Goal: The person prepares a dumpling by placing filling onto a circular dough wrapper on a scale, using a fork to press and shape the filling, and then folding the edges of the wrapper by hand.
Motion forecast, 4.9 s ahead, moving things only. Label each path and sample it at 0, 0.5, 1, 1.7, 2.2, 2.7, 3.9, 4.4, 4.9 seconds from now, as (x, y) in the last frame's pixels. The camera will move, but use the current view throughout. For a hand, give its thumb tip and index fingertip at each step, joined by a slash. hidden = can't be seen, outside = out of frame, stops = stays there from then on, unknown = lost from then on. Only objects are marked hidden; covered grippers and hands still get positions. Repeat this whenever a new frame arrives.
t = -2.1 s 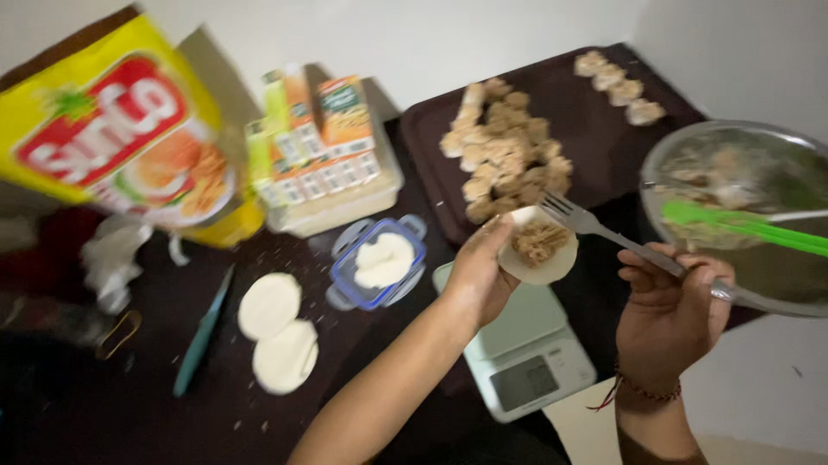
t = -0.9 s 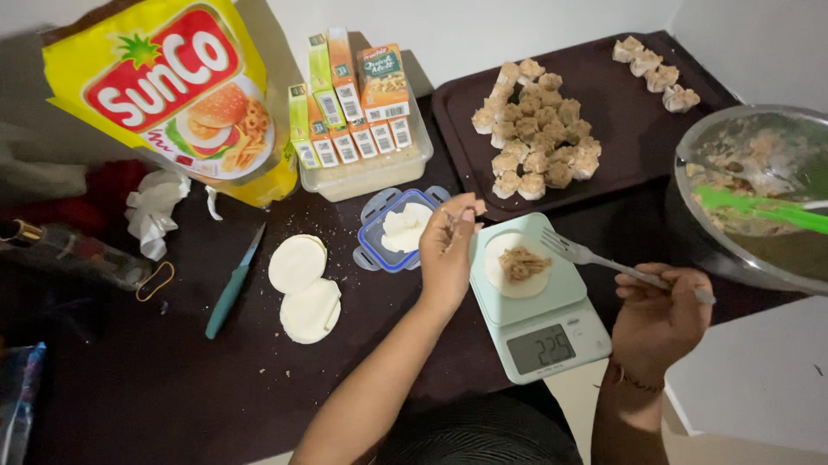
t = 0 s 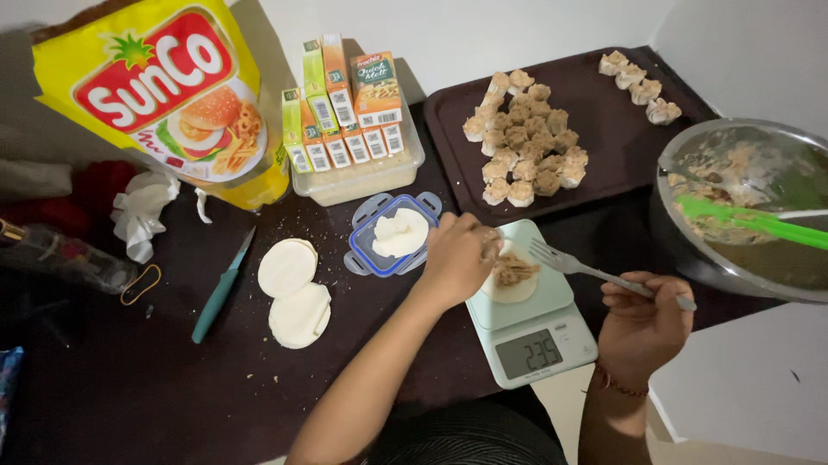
round dumpling wrapper with filling: (512, 274) (511, 276) (511, 274) (476, 226) (296, 179) (247, 194) (260, 200) (264, 200) (255, 201)
metal fork: (611, 278) (614, 296) (595, 294) (563, 217) (361, 130) (304, 153) (309, 168) (318, 155) (309, 165)
left hand: (495, 239)/(501, 241) (490, 262)/(484, 258) (482, 258)/(490, 267) (446, 209)/(457, 213) (269, 179)/(290, 164) (224, 203)/(237, 186) (236, 215)/(256, 195) (240, 215)/(259, 193) (231, 218)/(250, 197)
right hand: (670, 285)/(649, 287) (666, 295)/(654, 302) (652, 292)/(639, 302) (623, 205)/(614, 207) (396, 87)/(389, 108) (335, 109)/(328, 126) (334, 132)/(322, 141) (343, 108)/(341, 139) (333, 129)/(325, 157)

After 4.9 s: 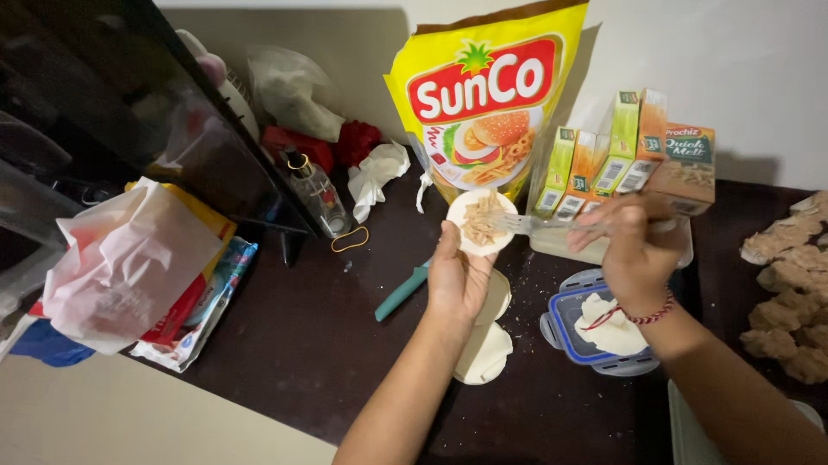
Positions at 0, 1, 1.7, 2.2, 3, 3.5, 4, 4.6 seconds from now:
round dumpling wrapper with filling: (483, 221) (503, 233) (490, 225) (477, 223) (473, 218) (496, 223) (490, 223) (512, 234)
metal fork: (580, 227) (587, 212) (611, 215) (550, 254) (577, 241) (586, 221) (597, 231) (608, 208)
left hand: (449, 223)/(470, 209) (464, 224)/(488, 213) (452, 222)/(478, 210) (441, 224)/(463, 209) (436, 222)/(462, 200) (437, 216)/(495, 196) (450, 219)/(484, 201) (475, 224)/(508, 208)
right hand: (641, 210)/(595, 223) (676, 184)/(633, 203) (646, 180)/(624, 212) (581, 261)/(568, 260) (612, 225)/(598, 241) (651, 220)/(617, 215) (639, 208)/(616, 232) (684, 192)/(629, 207)

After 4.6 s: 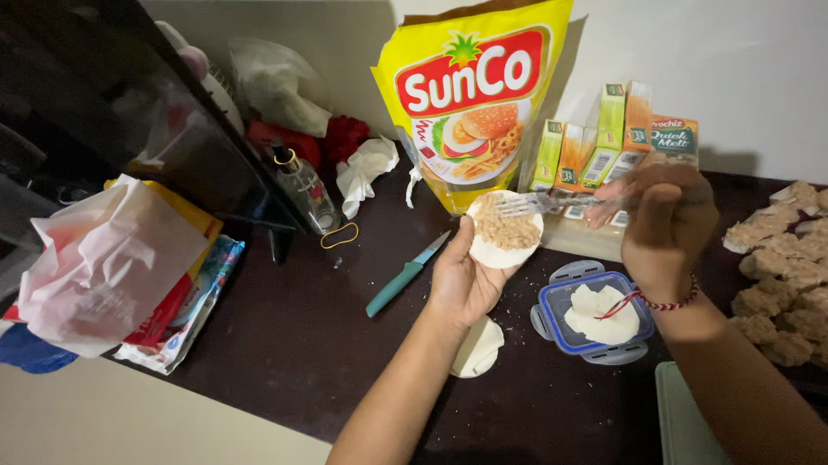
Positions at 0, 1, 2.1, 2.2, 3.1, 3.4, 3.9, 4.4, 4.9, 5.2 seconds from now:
round dumpling wrapper with filling: (503, 229) (501, 229) (482, 221) (478, 220) (483, 220) (483, 221) (473, 219) (466, 214) (481, 217) (495, 226)
metal fork: (598, 200) (604, 204) (596, 220) (592, 224) (591, 219) (592, 212) (566, 241) (566, 254) (608, 228) (627, 215)
left hand: (466, 219)/(498, 203) (467, 220)/(497, 205) (444, 218)/(474, 200) (438, 216)/(470, 196) (442, 218)/(474, 200) (443, 216)/(477, 198) (438, 220)/(463, 197) (428, 218)/(455, 196) (410, 221)/(467, 191) (432, 216)/(489, 197)
right hand: (673, 184)/(618, 200) (650, 190)/(630, 196) (634, 241)/(577, 245) (632, 218)/(615, 228) (647, 210)/(617, 220) (674, 190)/(626, 213) (622, 223)/(603, 240) (611, 271)/(582, 256) (679, 203)/(632, 239) (708, 176)/(651, 221)

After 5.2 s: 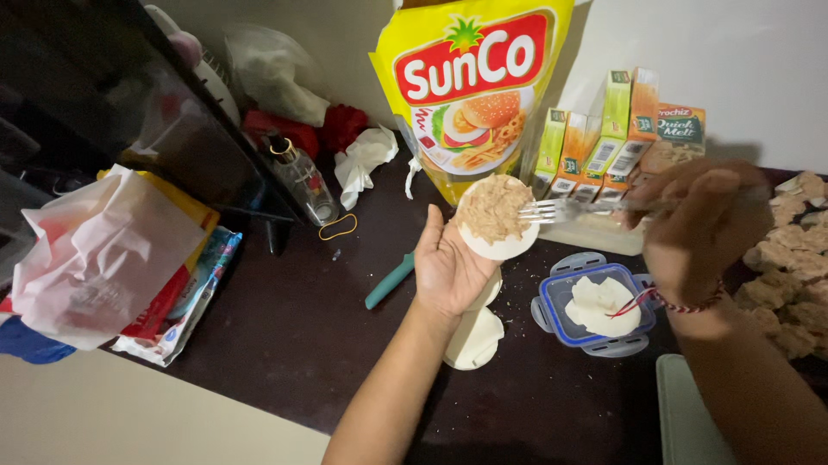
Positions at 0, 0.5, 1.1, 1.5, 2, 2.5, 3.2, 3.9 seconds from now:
round dumpling wrapper with filling: (497, 217) (493, 215) (489, 213) (493, 215) (479, 211) (488, 215) (465, 209) (486, 217)
metal fork: (634, 207) (614, 212) (627, 203) (621, 211) (575, 240) (572, 240) (562, 252) (548, 246)
left hand: (432, 207)/(490, 188) (439, 206)/(492, 186) (428, 205)/(483, 185) (432, 206)/(491, 189) (421, 209)/(474, 184) (422, 210)/(484, 184) (402, 210)/(459, 180) (415, 220)/(477, 187)
right hand: (720, 166)/(659, 212) (672, 200)/(631, 206) (717, 198)/(654, 202) (674, 193)/(653, 219) (606, 232)/(589, 241) (599, 250)/(599, 270) (586, 272)/(576, 257) (558, 258)/(558, 250)

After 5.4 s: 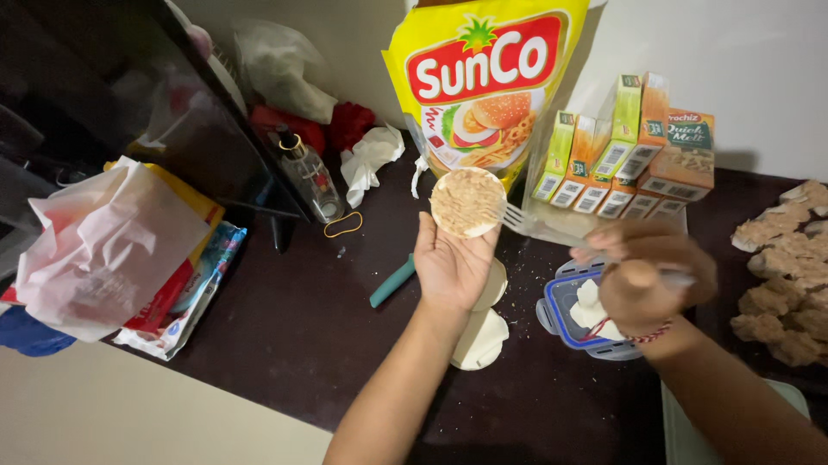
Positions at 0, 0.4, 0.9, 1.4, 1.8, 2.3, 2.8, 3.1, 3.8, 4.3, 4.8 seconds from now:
round dumpling wrapper with filling: (468, 201) (475, 212) (471, 210) (502, 220) (493, 216) (525, 235) (515, 228) (491, 216) (514, 221) (558, 237) (585, 249)
metal fork: (593, 248) (537, 268) (575, 263) (596, 217) (617, 209) (627, 194) (630, 194) (614, 212) (657, 231) (730, 307) (668, 308)
left hand: (423, 211)/(458, 181) (433, 214)/(460, 191) (431, 214)/(462, 189) (456, 213)/(496, 193) (446, 211)/(484, 191) (481, 212)/(525, 205) (468, 212)/(514, 199) (444, 207)/(489, 188) (464, 212)/(512, 194) (502, 225)/(545, 208) (515, 234)/(567, 217)
right hand: (642, 279)/(622, 259) (542, 316)/(551, 285) (632, 290)/(600, 268) (660, 215)/(629, 226) (715, 214)/(645, 218) (694, 178)/(646, 195) (711, 164)/(660, 195) (655, 212)/(642, 223) (712, 206)/(681, 225) (758, 287)/(754, 288) (667, 294)/(671, 271)

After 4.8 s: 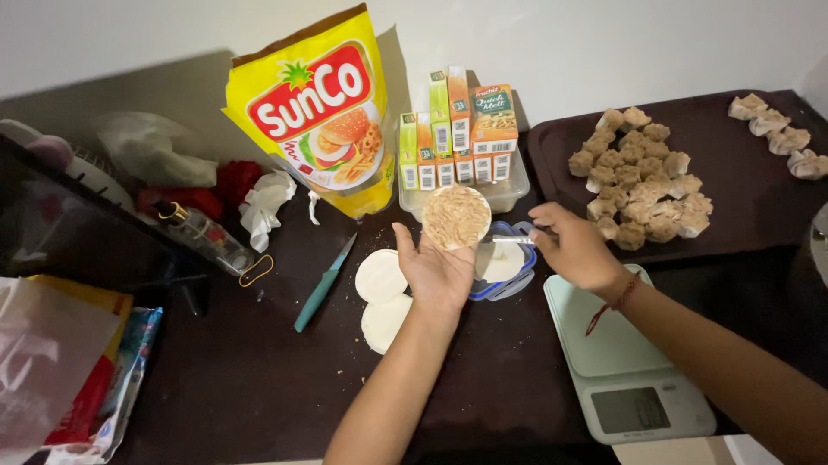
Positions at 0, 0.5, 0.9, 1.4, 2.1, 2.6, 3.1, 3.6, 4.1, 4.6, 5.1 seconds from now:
round dumpling wrapper with filling: (455, 217) (406, 190) (335, 171) (337, 168) (338, 171) (334, 174) (340, 176) (332, 180) (318, 189) stops
metal fork: (520, 239) (453, 240) stops
left hand: (395, 225)/(435, 197) (346, 200)/(385, 167) (281, 194)/(307, 153) (275, 182)/(316, 141) (275, 180)/(315, 142) (272, 182)/(313, 146) (283, 185)/(324, 152) (280, 192)/(319, 156) (266, 202)/(306, 156) (268, 202)/(310, 153) (262, 198)/(310, 153)
right hand: (534, 232)/(534, 213) (431, 197)/(432, 177) (358, 180)/(362, 162) (351, 181)/(360, 150) (358, 186)/(367, 160) (350, 189)/(359, 166) (360, 191)/(366, 180) (353, 192)/(357, 187) (348, 196)/(349, 190) stops

